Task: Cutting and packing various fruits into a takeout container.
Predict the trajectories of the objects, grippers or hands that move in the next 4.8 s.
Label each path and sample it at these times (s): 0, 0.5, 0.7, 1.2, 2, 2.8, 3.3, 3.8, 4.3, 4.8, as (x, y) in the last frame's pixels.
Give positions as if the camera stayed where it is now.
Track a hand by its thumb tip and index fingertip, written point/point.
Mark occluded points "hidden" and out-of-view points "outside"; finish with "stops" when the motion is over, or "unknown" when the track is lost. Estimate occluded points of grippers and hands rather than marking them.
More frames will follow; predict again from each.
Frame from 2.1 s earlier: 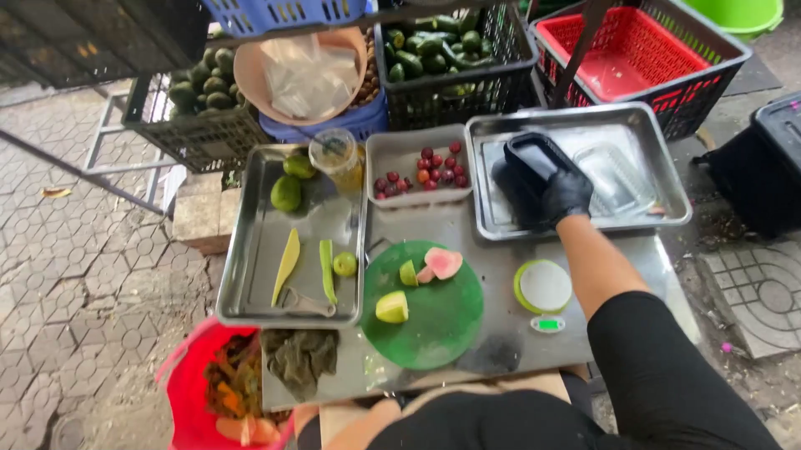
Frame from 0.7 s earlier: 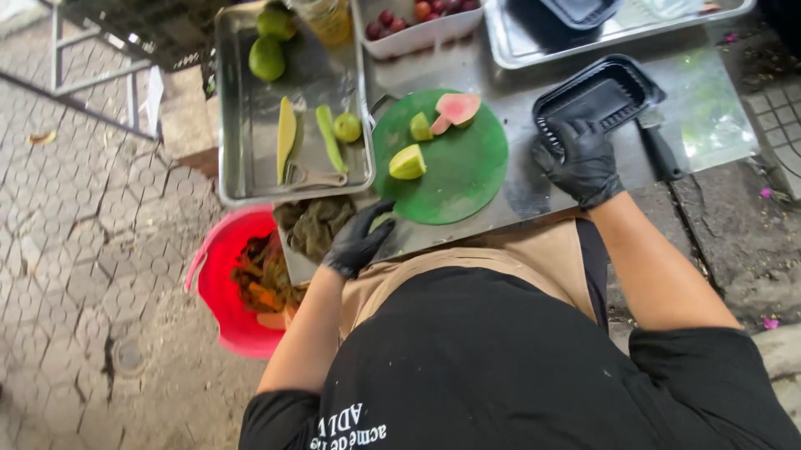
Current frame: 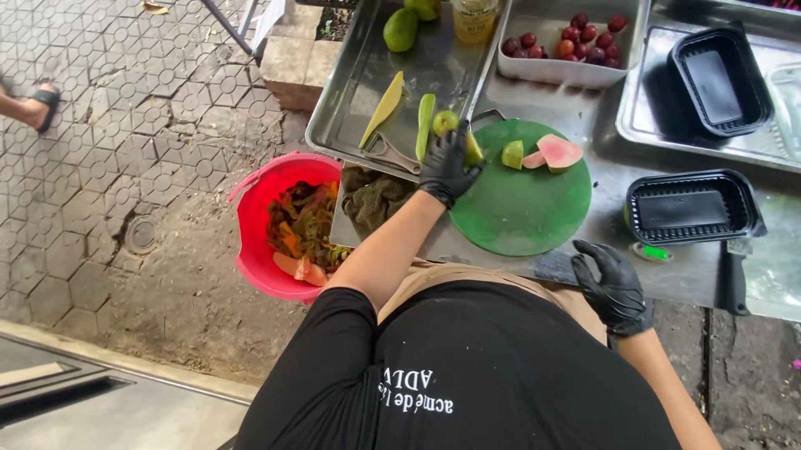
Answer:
black-handled kitchen knife: (733, 256) (733, 256) (760, 250) (747, 256) (536, 196) (518, 200) (510, 193) (496, 198) (513, 205) (547, 219)
peeled green fruit half: (471, 148) (438, 140) stops
long green mango strip: (424, 125) (439, 112) (424, 106) (509, 173) (516, 192) (507, 194) (506, 186) (510, 182) (508, 183) (546, 177)
left hand: (482, 172)/(467, 123) (447, 125)/(426, 122) (435, 124)/(416, 116) (492, 188)/(496, 163) (506, 207)/(510, 184) (488, 209)/(487, 184) (483, 214)/(476, 193) (479, 214)/(469, 198) (480, 211)/(469, 177) (542, 203)/(544, 162)
right hand: (572, 263)/(575, 244) (757, 304)/outside (745, 290)/(787, 273) (702, 288)/(713, 278) (548, 234)/(546, 214) (535, 238)/(527, 202) (527, 233)/(519, 193) (516, 231)/(504, 194) (529, 248)/(527, 210) (552, 231)/(558, 203)

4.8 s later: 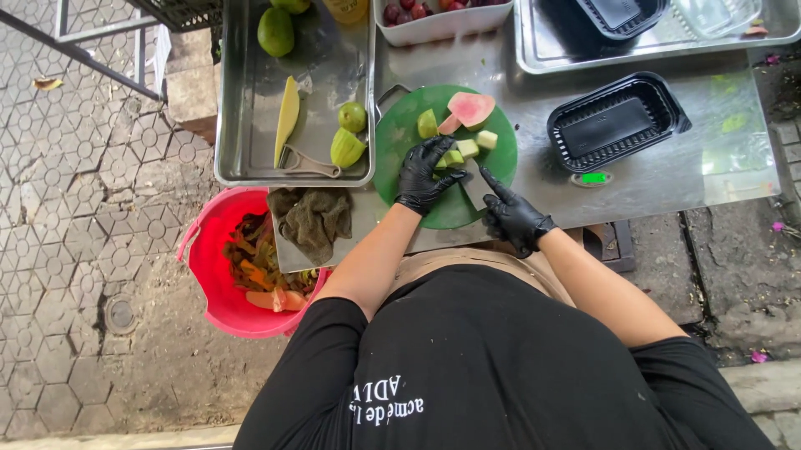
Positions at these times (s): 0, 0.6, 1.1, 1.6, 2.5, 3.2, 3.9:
black plastic takeout container: (615, 121) (615, 121) (615, 121) (621, 129) (602, 141) (631, 132) (633, 143)
black-handled kitchen knife: (478, 189) (552, 165) (716, 129) (719, 116) (683, 140) (726, 142) (712, 134)
long green mango strip: (461, 151) (536, 125) (614, 150) (644, 151) (646, 128) stops
left hand: (466, 177)/(454, 137) (541, 139)/(542, 107) (596, 161)/(625, 145) (610, 173)/(637, 143) (511, 137)/(514, 114) (530, 150)/(524, 132) (611, 166)/(638, 153)
right hand: (484, 201)/(482, 170) (546, 186)/(548, 152) (670, 159)/(752, 134) (658, 128)/(732, 122) (639, 145)/(679, 149) (669, 155)/(722, 159) (651, 156)/(708, 143)

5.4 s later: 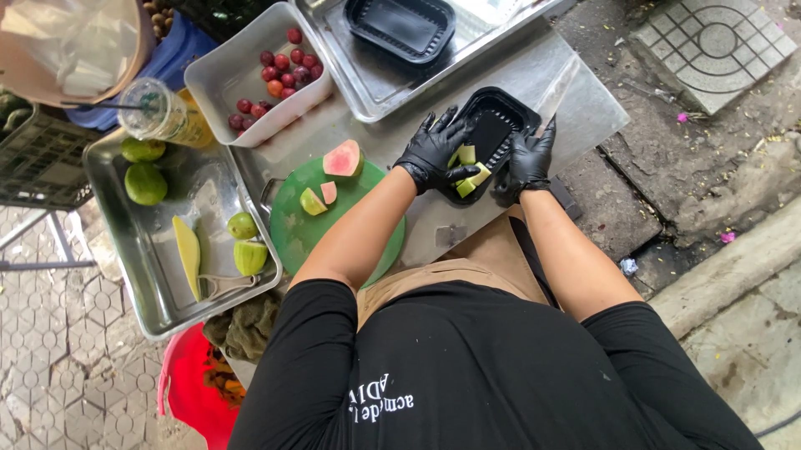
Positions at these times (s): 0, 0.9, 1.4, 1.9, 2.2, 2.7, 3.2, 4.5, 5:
black plastic takeout container: (484, 144) (461, 124) stops
black-handled kitchen knife: (552, 103) (562, 107) (560, 145) (370, 224) (341, 224) (333, 240) (332, 248) (302, 269) (311, 270)
long green mango strip: (467, 171) (429, 144) stops
long pale yellow mango slice: (188, 254) (188, 254) (186, 227) (291, 234) (318, 239) (319, 247) (317, 238) (311, 237) (315, 231)
left hand: (475, 172)/(470, 127) (302, 276)/(283, 254) (195, 254)/(172, 234) (282, 263)/(268, 240) (315, 265)/(299, 242) (317, 266)/(303, 246) (323, 258)/(305, 246) (305, 283)/(290, 274) (299, 283)/(291, 278)
right hand: (514, 134)/(552, 109) (518, 119)/(554, 111) (534, 159)/(568, 143) (399, 258)/(376, 226) (380, 254)/(349, 229) (371, 263)/(342, 239) (360, 270)/(325, 248) (341, 281)/(306, 263) (343, 281)/(315, 261)

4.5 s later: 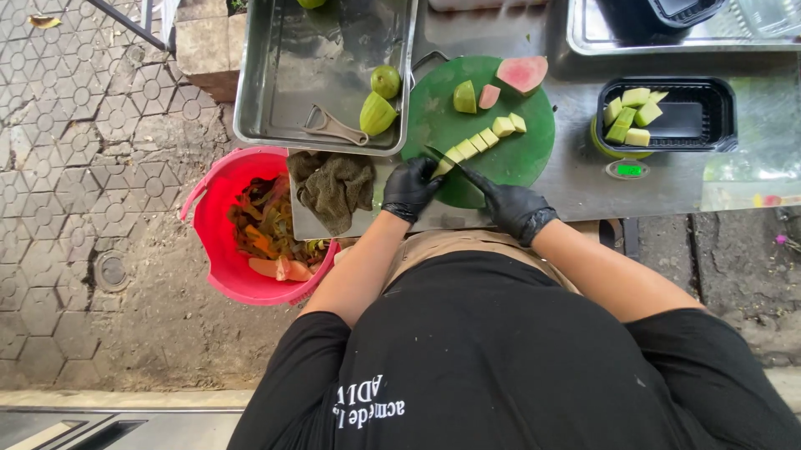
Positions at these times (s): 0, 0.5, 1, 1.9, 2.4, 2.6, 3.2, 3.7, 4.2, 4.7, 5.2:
black-handled kitchen knife: (456, 167) (459, 173) (588, 178) (601, 184) stops
long pale yellow mango slice: (476, 144) (481, 141) (530, 137) (604, 126) (684, 132) (700, 114) (661, 116) (672, 126) stops
left hand: (442, 182)/(434, 166) (437, 179)/(429, 171) (521, 172)/(488, 109) (596, 142)/(602, 114) (666, 148)/(690, 128) (690, 112)/(709, 88) (633, 125)/(662, 82) (567, 106)/(581, 72) (545, 156)/(546, 106) (600, 126)/(607, 106) (662, 130)/(676, 132)
right hand: (487, 199)/(467, 163) (486, 201)/(472, 168) (593, 199)/(608, 167) (662, 199)/(688, 174) (751, 171)/(783, 148) (708, 155)/(719, 135) (665, 138)/(684, 123) (698, 143)/(708, 131) (695, 157)/(704, 146) (744, 162)/(753, 152) (736, 139)/(741, 129)

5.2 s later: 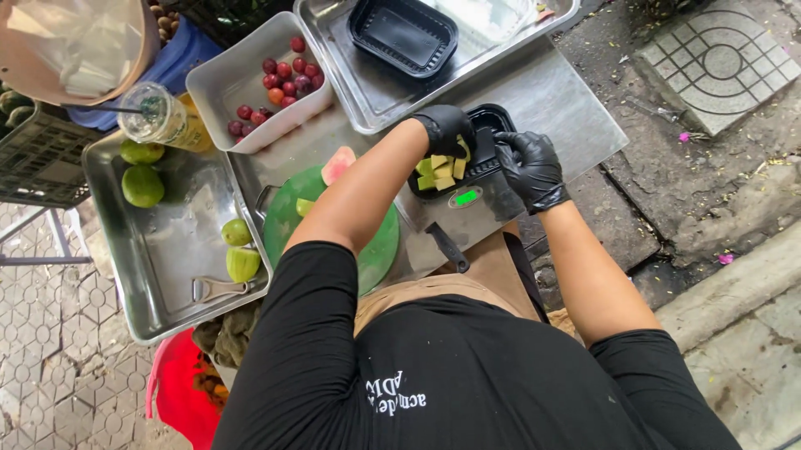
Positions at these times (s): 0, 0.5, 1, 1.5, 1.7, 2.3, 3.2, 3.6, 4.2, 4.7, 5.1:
black-handled kitchen knife: (432, 226) (432, 226) (432, 226) (432, 226) (432, 226) (432, 226) (432, 226) (432, 226) (432, 226) (432, 226) (415, 219)
long pale yellow mango slice: (446, 166) (459, 151) (450, 154) (464, 154) (462, 158) (450, 156) (448, 155) (447, 157) (454, 150) (445, 152) (445, 152)
left hand: (457, 155)/(471, 149) (469, 118)/(469, 97) (423, 134)/(420, 110) (460, 152)/(468, 127) (460, 150)/(460, 135) (430, 136)/(425, 121) (443, 154)/(436, 124) (455, 187)/(443, 126) (463, 173)/(436, 119) (399, 173)/(367, 135) (326, 212)/(310, 185)
right hand: (501, 146)/(500, 136) (475, 142)/(483, 129) (465, 137)/(472, 118) (477, 129)/(479, 116) (476, 132)/(476, 122) (463, 147)/(465, 133) (470, 162)/(476, 143) (463, 165)/(468, 148) (470, 141)/(469, 125) (501, 136)/(496, 121) (433, 253)/(425, 240)

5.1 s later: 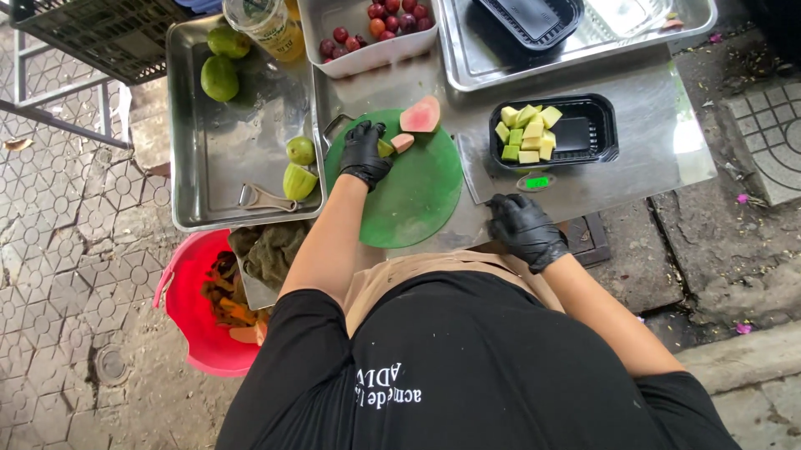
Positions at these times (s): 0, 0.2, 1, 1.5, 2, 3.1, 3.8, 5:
black-handled kitchen knife: (478, 184) (478, 180) (456, 185) (395, 193) (392, 193) (600, 190) (638, 173) (503, 189)
small green fruit wedge: (384, 148) (382, 152) (371, 194) (371, 187) (375, 183) (559, 124) (585, 124) hidden
small pink guava piece: (402, 143) (402, 143) (402, 143) (402, 143) (402, 143) (402, 143) (402, 143) (489, 145)
left hand: (389, 157)/(382, 126) (387, 158)/(384, 140) (374, 205)/(365, 168) (376, 204)/(357, 185) (375, 201)/(359, 187) (563, 137)/(557, 123) (419, 147)/(396, 113) (489, 151)/(497, 126)
right hand: (493, 219)/(489, 203) (495, 213)/(489, 185) (466, 235)/(469, 194) (420, 231)/(400, 204) (413, 234)/(393, 195) (588, 236)/(615, 198) (606, 219)/(650, 186) (565, 123)/(565, 113)

